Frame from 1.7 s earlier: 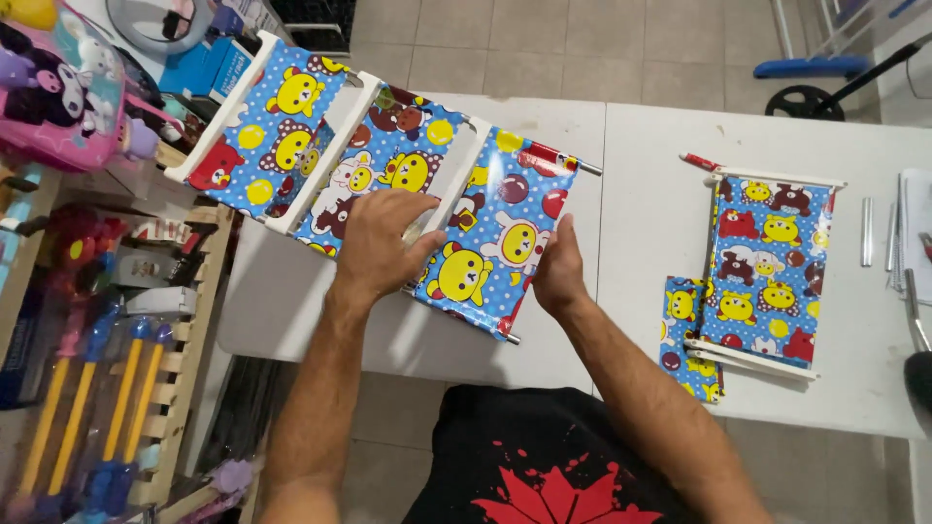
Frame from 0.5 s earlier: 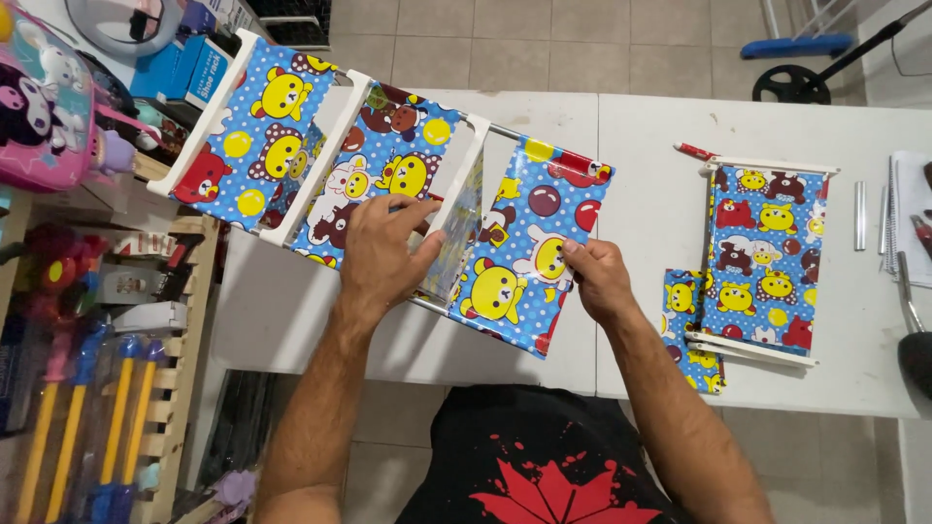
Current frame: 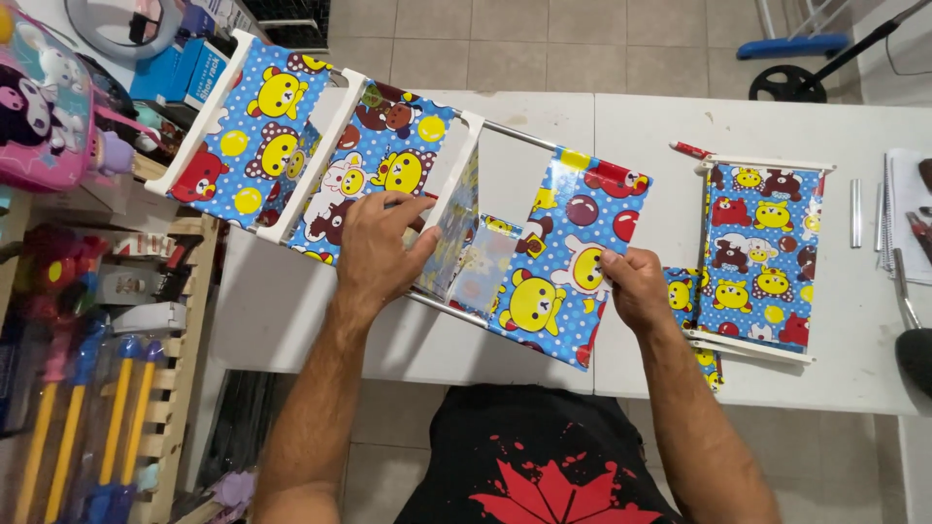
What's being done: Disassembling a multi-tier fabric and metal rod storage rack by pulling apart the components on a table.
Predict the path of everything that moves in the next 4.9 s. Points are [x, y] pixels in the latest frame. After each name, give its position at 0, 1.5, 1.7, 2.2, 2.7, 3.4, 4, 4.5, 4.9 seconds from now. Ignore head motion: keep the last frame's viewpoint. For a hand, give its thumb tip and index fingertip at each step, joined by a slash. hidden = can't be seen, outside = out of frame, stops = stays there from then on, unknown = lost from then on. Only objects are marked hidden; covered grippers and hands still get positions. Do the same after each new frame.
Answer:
multi-tier patterned fabric rack: [342, 172] [372, 215] [372, 215] [372, 215] [372, 215] [372, 215] [372, 215] [339, 201] [375, 185]
small cartoon fabric side panel: [571, 258] [603, 341] [633, 338] [673, 324] [693, 347] [673, 331] [677, 339] stops
left hand: [431, 226]/[431, 202] [580, 320]/[589, 322] [619, 312]/[620, 320] [668, 332]/[663, 291] [711, 336]/[709, 295] [664, 327]/[658, 313] [588, 347]/[580, 339] [419, 316]/[386, 303] [478, 291]/[470, 303]
right hand: [598, 240]/[606, 281] [635, 338]/[640, 312] [655, 345]/[660, 330] [705, 356]/[699, 362] [727, 355]/[711, 355] [733, 362]/[734, 368] [701, 365]/[699, 366] [633, 345]/[631, 346] [575, 347]/[576, 337]

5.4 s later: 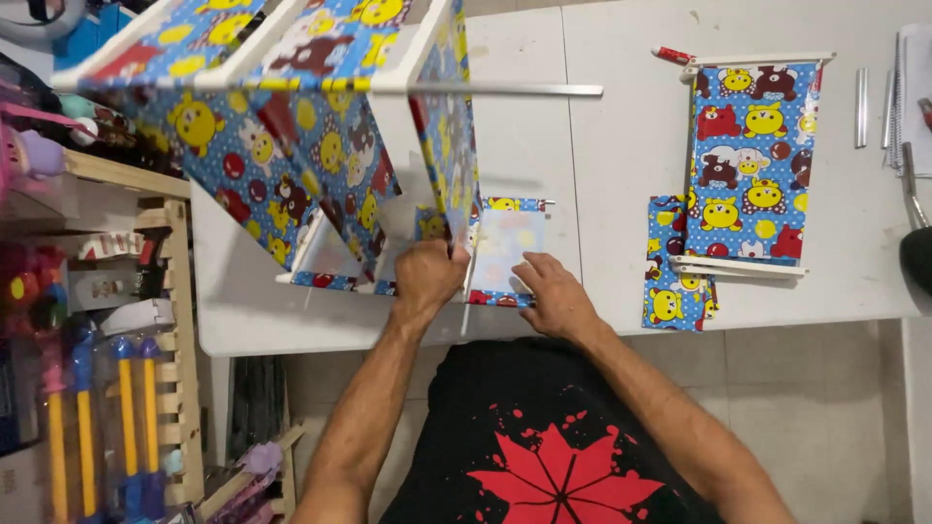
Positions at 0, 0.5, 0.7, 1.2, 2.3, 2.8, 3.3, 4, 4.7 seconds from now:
multi-tier patterned fabric rack: [320, 131] [351, 138] [358, 137] [379, 134] [376, 150] [375, 149] [382, 144] [374, 135] [372, 138]
small cartoon fabric side panel: [510, 250] [495, 272] [493, 269] [478, 275] [491, 278] [508, 277] [508, 274] [532, 270] [557, 273]
clear plastic bag with fabric: [427, 221] [427, 221] [427, 221] [428, 210] [292, 301] [290, 299] [301, 310] stops
left hand: [461, 249]/[449, 263] [463, 210]/[452, 218] [458, 198]/[447, 206] [426, 205]/[423, 183] [293, 325]/[285, 335] [285, 312]/[235, 315] [422, 261]/[413, 252] [412, 250]/[404, 243] [409, 245]/[401, 240]
right hand: [525, 311]/[516, 274] [510, 300]/[504, 295] [511, 290]/[505, 288] [507, 283]/[500, 281] [512, 289]/[506, 282] [534, 295]/[530, 281] [523, 287]/[522, 286] [549, 279]/[543, 277] [568, 284]/[565, 279]

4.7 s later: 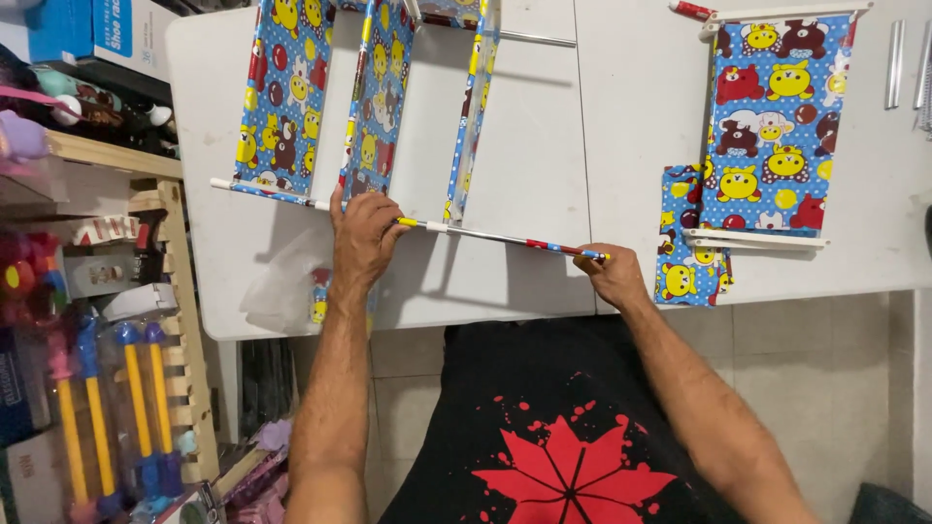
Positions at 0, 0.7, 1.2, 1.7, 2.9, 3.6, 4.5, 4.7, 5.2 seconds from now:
small cartoon fabric side panel: [565, 249] [592, 254] [600, 243] [614, 238] [690, 221] [717, 225] [687, 239] [691, 237] [669, 252]
left hand: [411, 224]/[403, 218] [410, 226]/[401, 218] [411, 224]/[401, 215] [546, 310]/[548, 286] [661, 245]/[651, 200] [687, 249]/[689, 208] [624, 292]/[623, 267] [595, 305]/[596, 282] [467, 243]/[455, 210]
right hand: [576, 260]/[574, 255] [595, 263]/[596, 259] [610, 265]/[618, 278] [624, 258]/[628, 258] [716, 253]/[710, 259] [742, 246]/[725, 249] [700, 253]/[697, 253] [655, 243]/[651, 242] [492, 230]/[496, 224]

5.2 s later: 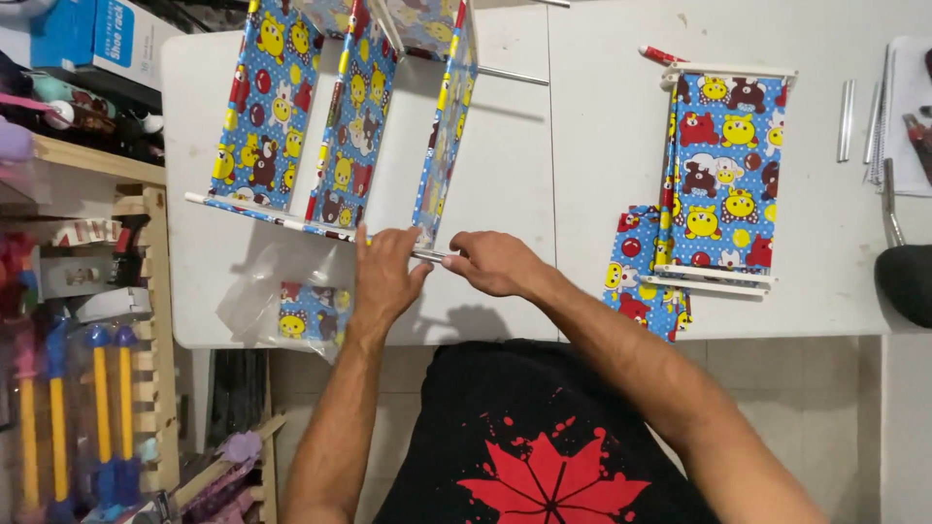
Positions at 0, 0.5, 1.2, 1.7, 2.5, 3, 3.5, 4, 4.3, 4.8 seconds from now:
multi-tier patterned fabric rack: [347, 124] [353, 121] [375, 117] [374, 140] [345, 166] [321, 161] [296, 238] [332, 237] [330, 177] [325, 148]
metal rods: [449, 259] [443, 256] [478, 262] [530, 257] [565, 224] [554, 281] [782, 222] [527, 373] [493, 316] [486, 289]
left hand: [429, 267]/[418, 235] [423, 253]/[417, 254] [441, 254]/[438, 248] [478, 249]/[459, 243] [501, 235]/[471, 224] [481, 283]/[452, 281] [322, 145]/[337, 197] [499, 125]/[469, 142] [517, 79]/[489, 95] [430, 302]/[448, 266]
right hand: [448, 258]/[456, 251] [412, 248]/[437, 270] [443, 252]/[466, 264] [495, 248]/[529, 267] [528, 226]/[568, 245] [519, 274]/[557, 302] [755, 226]/[766, 261] [501, 380]/[534, 382] [481, 321]/[497, 327] [469, 288]/[486, 297]

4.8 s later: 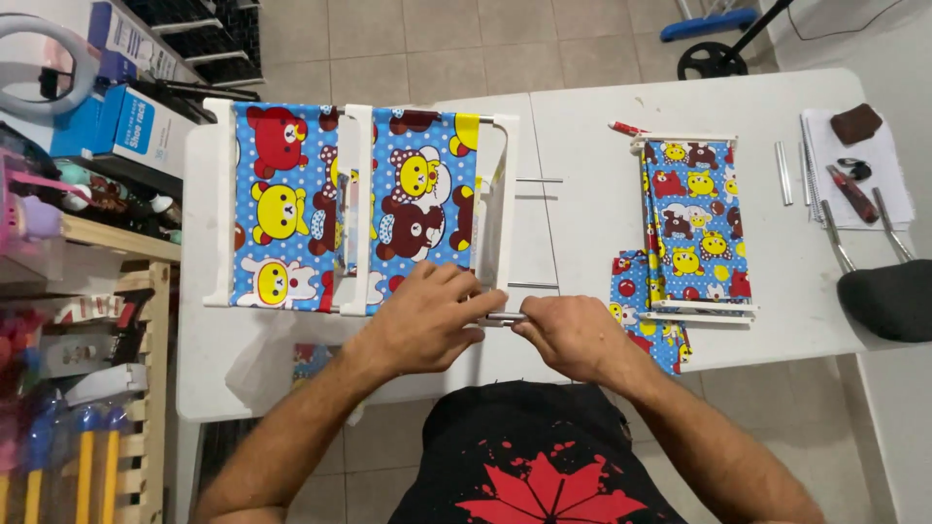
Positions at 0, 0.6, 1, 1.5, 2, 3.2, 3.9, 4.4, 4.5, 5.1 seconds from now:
multi-tier patterned fabric rack: [361, 208] [353, 219] [356, 220] [376, 204] [374, 212] [319, 185] [368, 196] [384, 221] [388, 221] [388, 209]
metal rods: [532, 319] [533, 325] [534, 329] [552, 327] [558, 339] [598, 317] [536, 346] [532, 356] [532, 352] [530, 348]
left hand: [485, 332]/[503, 296] [515, 334]/[503, 313] [507, 320]/[504, 314] [524, 323]/[515, 311] [517, 327]/[518, 314] [445, 292]/[456, 280] [469, 128]/[485, 118] [371, 124]/[389, 95] [379, 127]/[391, 88] [482, 364]/[495, 333]
right hand: [518, 318]/[531, 327] [522, 327]/[534, 332] [530, 320]/[537, 325] [543, 329]/[557, 332] [551, 325]/[550, 318] [582, 320]/[596, 318] [520, 340]/[526, 341] [512, 360]/[513, 360] [511, 359]/[512, 360] [506, 350]/[512, 348]

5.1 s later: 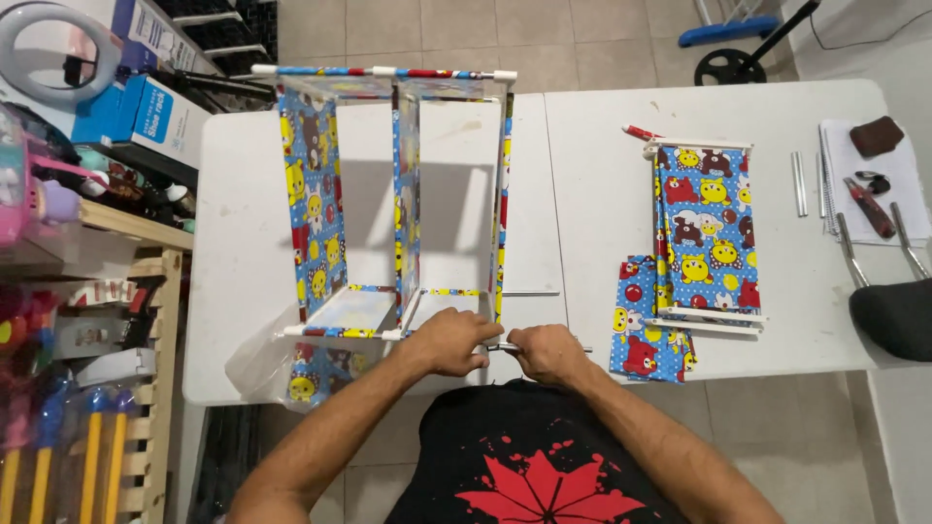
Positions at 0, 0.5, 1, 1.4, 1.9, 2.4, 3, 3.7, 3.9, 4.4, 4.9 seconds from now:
multi-tier patterned fabric rack: [400, 204] [416, 195] [402, 232] [394, 268] [392, 207] [394, 226] [394, 209] [353, 235] [362, 297] [381, 257] [380, 185]
metal rods: [536, 348] [539, 323] [565, 305] [582, 309] [613, 338] [592, 340] [612, 325] [721, 355] [624, 365] [561, 365] [564, 311]
left hand: [487, 362]/[502, 332] [504, 326]/[496, 312] [525, 302]/[514, 300] [549, 301]/[538, 304] [565, 352]/[539, 341] [566, 331]/[540, 325] [576, 350]/[552, 339] [494, 290]/[487, 286] [529, 281]/[523, 272] [552, 198]/[554, 169] [503, 323]/[521, 289]
right hand: [512, 349]/[518, 348] [516, 319]/[521, 322] [553, 298]/[557, 302] [571, 296]/[576, 297] [575, 335]/[595, 372] [590, 324]/[597, 328] [574, 334]/[597, 364] [671, 323]/[687, 338] [587, 372]/[593, 354] [538, 367]/[545, 365] [541, 317]/[550, 314]

